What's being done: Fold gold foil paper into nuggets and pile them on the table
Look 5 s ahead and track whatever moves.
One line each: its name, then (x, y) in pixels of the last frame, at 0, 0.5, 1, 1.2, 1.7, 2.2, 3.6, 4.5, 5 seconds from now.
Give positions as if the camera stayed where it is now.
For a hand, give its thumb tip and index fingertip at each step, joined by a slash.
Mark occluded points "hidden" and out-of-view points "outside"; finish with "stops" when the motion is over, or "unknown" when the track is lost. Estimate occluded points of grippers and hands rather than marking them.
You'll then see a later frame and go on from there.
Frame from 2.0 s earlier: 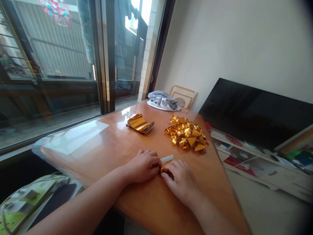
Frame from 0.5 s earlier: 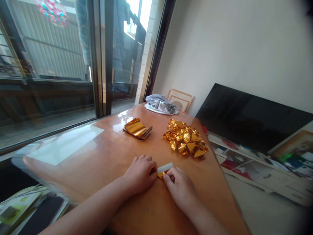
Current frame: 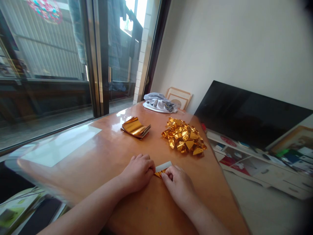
partly folded gold foil paper: (159, 171) (159, 170) (160, 170) (160, 170) (162, 169) (164, 170) (167, 170) stops
left hand: (151, 170)/(153, 174) (154, 171)/(152, 173) (159, 172)/(153, 173) (157, 172)/(153, 172) (157, 173)/(161, 175) (157, 173)/(161, 174) (160, 175)/(158, 170) (152, 170)/(154, 170) (159, 175)/(159, 176)
right hand: (165, 174)/(167, 179) (165, 174)/(167, 179) (164, 174)/(168, 179) (165, 174)/(167, 177) (165, 173)/(166, 176) (168, 184)/(159, 177) (173, 187)/(166, 185) (174, 189)/(168, 191) (179, 166)/(176, 169)

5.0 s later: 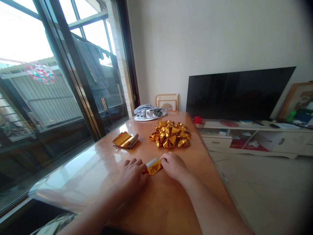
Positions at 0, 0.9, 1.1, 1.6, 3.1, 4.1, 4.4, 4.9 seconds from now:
partly folded gold foil paper: (153, 166) (154, 169) (154, 169) (151, 174) stops
left hand: (146, 173)/(147, 174) (154, 177)/(149, 175) (152, 176)/(150, 178) (147, 180)/(146, 184) (150, 176)/(146, 180) (152, 174)/(147, 179) stops
right hand: (163, 160)/(163, 164) (162, 164)/(162, 166) (163, 165)/(163, 166) (162, 182)/(158, 179) (158, 173)/(160, 177) (163, 173)/(160, 175) (160, 174)/(162, 175) (160, 174)/(162, 176)

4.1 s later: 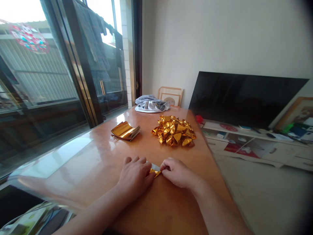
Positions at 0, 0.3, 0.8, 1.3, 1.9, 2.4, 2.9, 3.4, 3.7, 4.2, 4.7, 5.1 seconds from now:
left hand: (155, 172)/(147, 176) (155, 172)/(148, 176) (155, 171)/(148, 176) (155, 172)/(148, 175) (154, 172)/(149, 175) (152, 171)/(148, 173) (152, 171)/(148, 173) (153, 171)/(148, 173) (153, 171)/(148, 172) (153, 171)/(148, 172) (153, 171)/(147, 172) (150, 177)/(148, 173)
right hand: (165, 172)/(162, 173) (162, 172)/(163, 173) (162, 173)/(164, 174) (165, 173)/(165, 174) (166, 182)/(162, 184) (165, 185)/(167, 188) (157, 187)/(157, 182) (156, 191)/(156, 185) (156, 193)/(153, 185) (154, 196)/(152, 188) (161, 172)/(160, 176) (157, 177)/(160, 176)

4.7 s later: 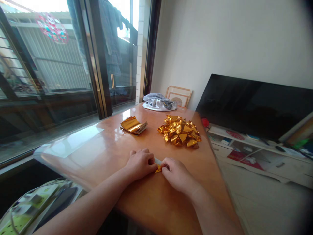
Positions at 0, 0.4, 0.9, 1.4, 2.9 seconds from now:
left hand: (157, 166)/(151, 166) (154, 170)/(152, 167) (153, 171)/(152, 167) (153, 171)/(152, 167) (153, 168)/(151, 167)
right hand: (164, 168)/(163, 170) (160, 171)/(163, 171) (161, 172)/(164, 169) (167, 171)/(167, 168) (166, 161)/(167, 164)

